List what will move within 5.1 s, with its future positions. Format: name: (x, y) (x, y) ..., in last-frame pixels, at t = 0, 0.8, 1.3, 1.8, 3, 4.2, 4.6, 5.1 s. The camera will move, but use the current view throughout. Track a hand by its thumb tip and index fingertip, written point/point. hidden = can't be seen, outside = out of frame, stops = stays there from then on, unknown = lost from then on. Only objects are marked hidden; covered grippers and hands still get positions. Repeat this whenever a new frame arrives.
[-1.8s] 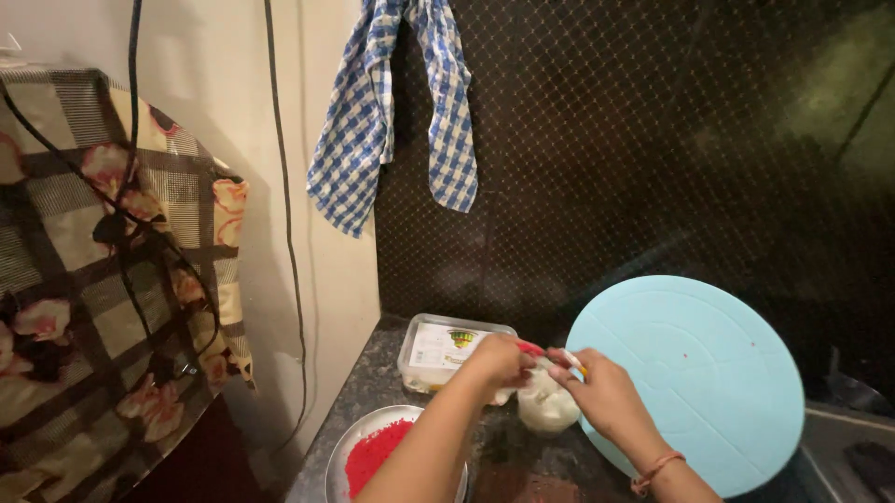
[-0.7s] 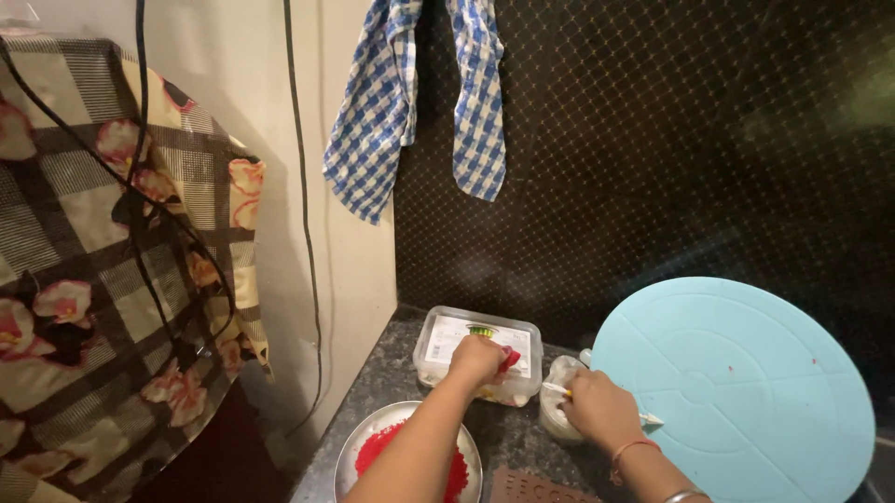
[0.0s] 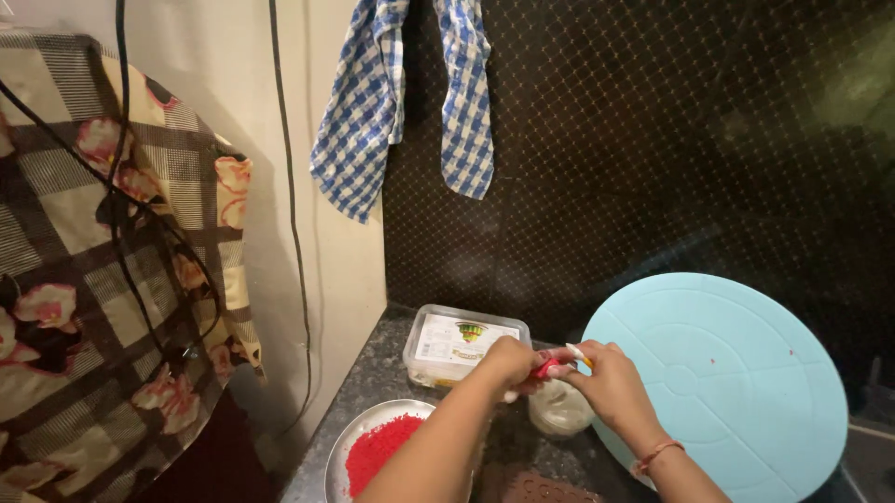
yellow and white modelling tool: (587, 362) (584, 354) (618, 400) (634, 393) (638, 452) (647, 482) (671, 481) (625, 467)
larger piece of red fondant: (545, 367) (551, 352) (523, 344) (496, 337) stops
small piece of red fondant: hidden hidden (573, 373) (581, 396) (589, 439) (552, 475) (545, 478) hidden
left hand: (546, 354)/(543, 366) (555, 345)/(543, 359) (503, 324)/(492, 337) (580, 386)/(583, 404) (589, 441)/(585, 447) (551, 479)/(553, 469) (535, 474)/(541, 481) (563, 475)/(561, 487)
right hand: (550, 372)/(556, 358) (560, 352)/(565, 346) (580, 370)/(574, 383) (588, 405)/(595, 404) (600, 452)/(595, 439) (610, 483)/(614, 491) (633, 488)/(643, 479) (593, 468)/(603, 462)

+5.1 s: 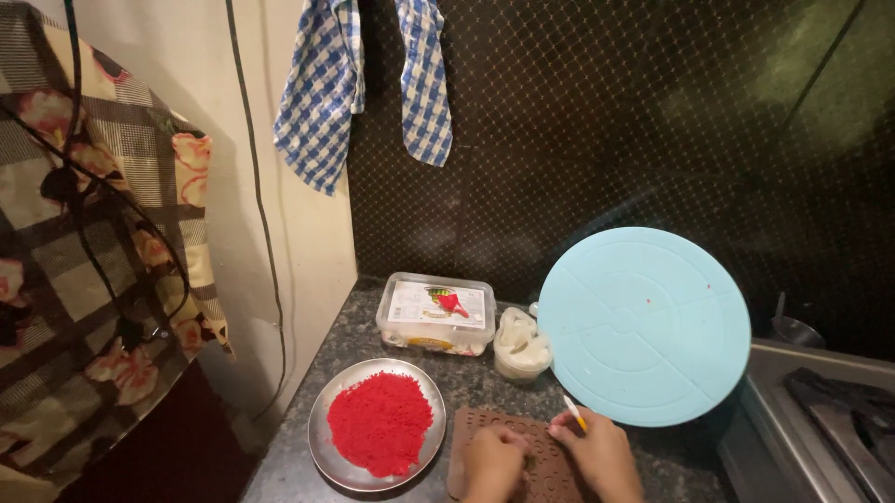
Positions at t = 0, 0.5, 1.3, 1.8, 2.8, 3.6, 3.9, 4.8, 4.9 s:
yellow and white modelling tool: (582, 423) (578, 429) (583, 448) (579, 430) (590, 415) (588, 423) (610, 447) (602, 442) (604, 440)
left hand: (525, 438)/(524, 449) (541, 469)/(539, 432) (545, 459)/(544, 435) (540, 444)/(540, 446) (525, 424)/(537, 422) (552, 460)/(546, 433) (549, 459)/(545, 433) (557, 467)/(536, 414) (558, 470)/(537, 415)
right hand: (552, 427)/(562, 421) (553, 431)/(559, 427) (578, 460)/(568, 439) (578, 443)/(567, 412) (558, 415)/(564, 413) (579, 444)/(580, 413) (584, 422)/(569, 402) (559, 431)/(565, 426) (561, 430)/(567, 424)

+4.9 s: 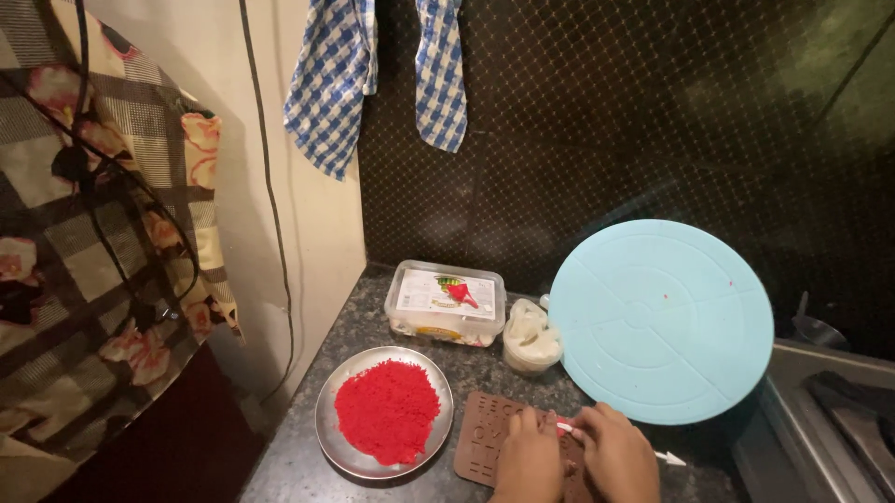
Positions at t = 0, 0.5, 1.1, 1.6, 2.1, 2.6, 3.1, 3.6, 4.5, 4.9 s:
yellow and white modelling tool: (618, 443) (617, 437) (619, 441) (617, 442) (617, 445) (616, 447) (619, 439) (595, 433) (621, 458) (600, 435)
right hand: (573, 431)/(579, 425) (588, 436)/(578, 422) (576, 428)/(578, 426) (574, 443)/(576, 427) (574, 444)/(575, 428) (576, 435)/(577, 427) (580, 428)/(577, 414) (582, 435)/(578, 408) (583, 462)/(570, 422) (581, 433)/(587, 424)

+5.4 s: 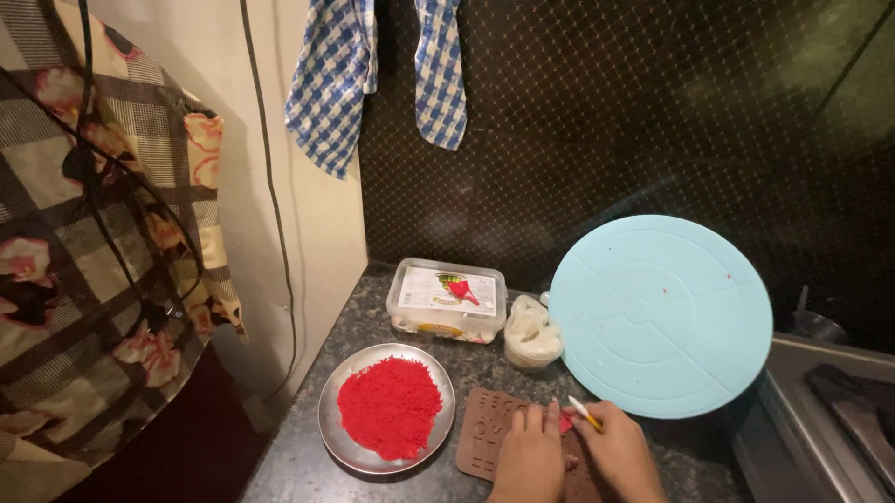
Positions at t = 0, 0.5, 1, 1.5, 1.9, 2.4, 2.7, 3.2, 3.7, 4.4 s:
yellow and white modelling tool: (594, 422) (596, 439) (599, 445) (588, 417) (594, 416) (596, 421) (607, 421) (594, 426) (589, 413) (606, 404)
left hand: (571, 459)/(552, 407) (567, 457)/(552, 413) (572, 463)/(551, 410) (569, 466)/(546, 405) (558, 439)/(558, 417) (575, 466)/(548, 406) (571, 460)/(560, 414) (569, 453)/(549, 407) (572, 463)/(550, 413) (570, 467)/(545, 420)
right hand: (577, 418)/(582, 411) (580, 439)/(573, 415) (583, 446)/(575, 425) (554, 420)/(582, 433) (565, 431)/(578, 424) (578, 419)/(580, 414) (584, 417)/(591, 417) (569, 428)/(569, 404) (566, 411)/(570, 405) (593, 400)/(590, 393)

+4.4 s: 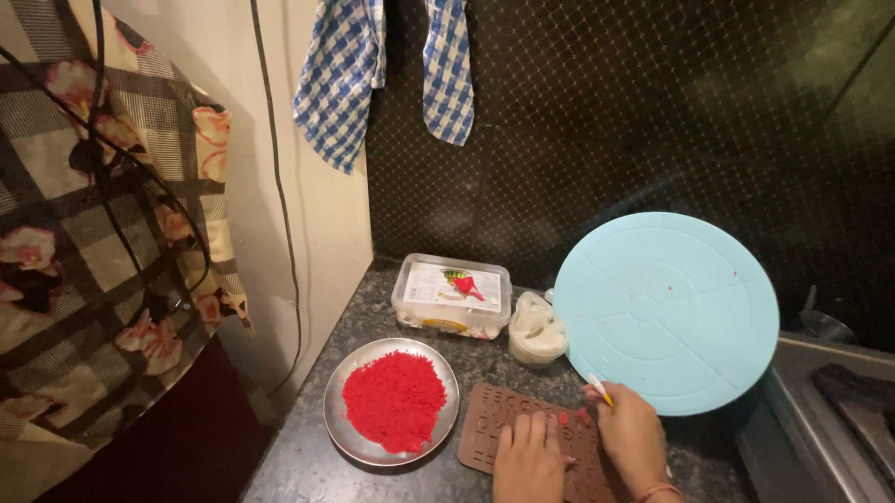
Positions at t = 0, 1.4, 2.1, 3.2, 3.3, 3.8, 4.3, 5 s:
yellow and white modelling tool: (608, 400) (623, 462) (597, 424) (594, 429) (588, 440) (600, 430) (602, 429) (624, 446)
small piece of red fondant: (583, 415) (574, 417) (572, 416) (581, 383) stops
left hand: (571, 461)/(547, 415) (566, 451)/(549, 405) (569, 455)/(556, 408) (569, 450)/(544, 399) stops
right hand: (596, 396)/(593, 388) (591, 457)/(562, 418) (571, 424)/(577, 410) (591, 436)/(577, 400) (588, 450)/(569, 409) (598, 440)/(583, 409) (599, 441)/(587, 414) (596, 442)/(573, 408)

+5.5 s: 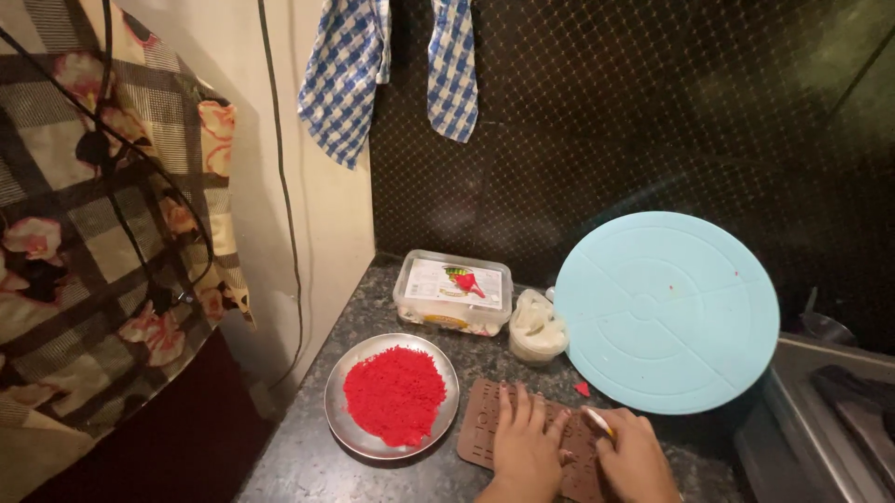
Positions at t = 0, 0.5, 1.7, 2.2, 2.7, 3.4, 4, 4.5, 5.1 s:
yellow and white modelling tool: (611, 433) (598, 411) (597, 400) (613, 400) (590, 393) (609, 417) stops
small piece of red fondant: (582, 388) (582, 388) (582, 388) (582, 388) (586, 377) (587, 377) (589, 376) (590, 420) (601, 429)
left hand: (573, 457)/(564, 412) (570, 455)/(549, 401) (569, 454)/(549, 401) (577, 456)/(551, 399) (516, 383)/(504, 387) (526, 416)/(513, 410) (533, 441)/(516, 427) (537, 435)/(529, 431) (532, 432)/(534, 436)
right hand: (601, 440)/(589, 409) (563, 417)/(583, 405) (562, 413)/(587, 402) (592, 393)/(602, 397) (585, 378)/(588, 379) (592, 390)/(589, 377) (595, 384)/(598, 369) (574, 424)/(571, 416) (596, 435)/(593, 418)

